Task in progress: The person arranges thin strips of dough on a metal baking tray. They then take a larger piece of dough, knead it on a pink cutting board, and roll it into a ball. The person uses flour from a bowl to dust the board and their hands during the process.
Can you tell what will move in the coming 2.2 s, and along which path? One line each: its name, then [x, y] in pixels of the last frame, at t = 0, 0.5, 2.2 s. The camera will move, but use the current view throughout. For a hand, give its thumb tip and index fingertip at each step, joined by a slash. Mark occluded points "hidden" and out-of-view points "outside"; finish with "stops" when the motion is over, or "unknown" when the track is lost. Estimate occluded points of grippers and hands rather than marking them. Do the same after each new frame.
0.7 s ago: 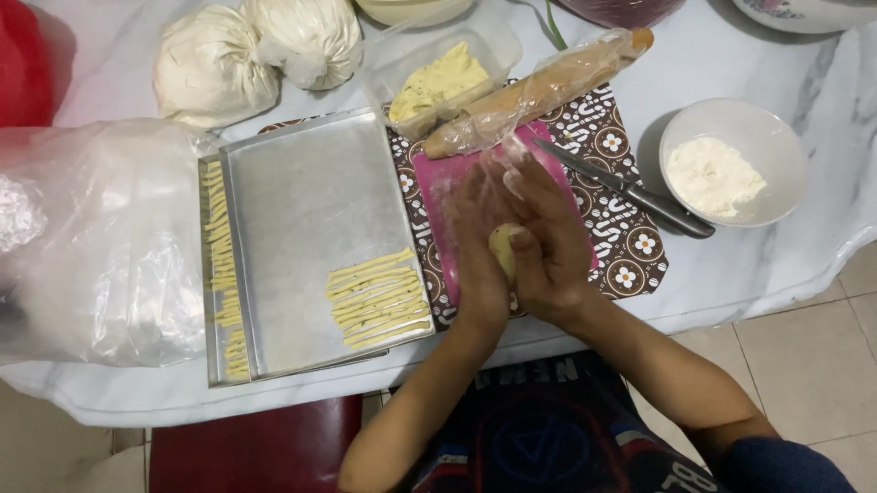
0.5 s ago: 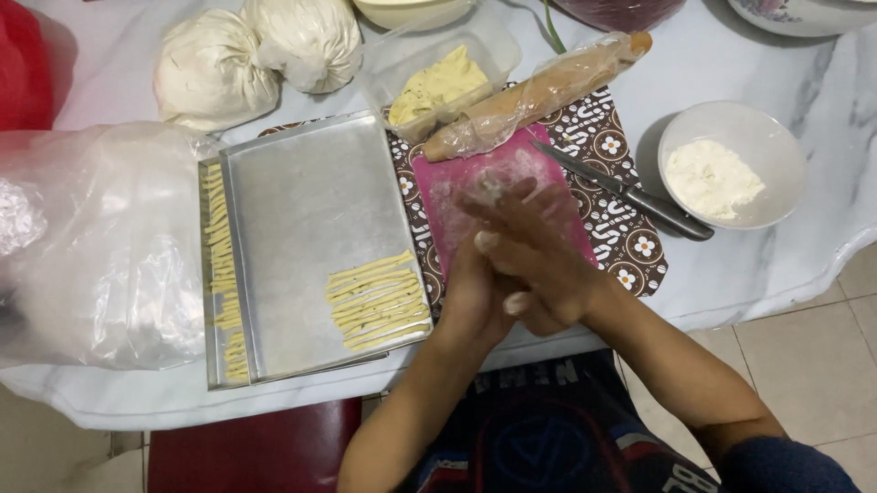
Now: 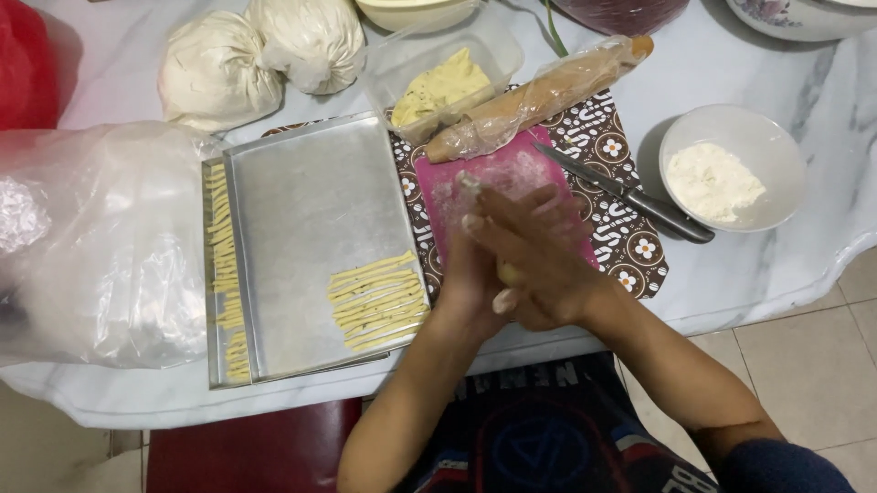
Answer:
left hand: [462, 195]/[505, 187] [489, 205]/[506, 180] [479, 220]/[507, 182]
right hand: [502, 305]/[470, 219] [592, 220]/[528, 166] [595, 269]/[600, 218]

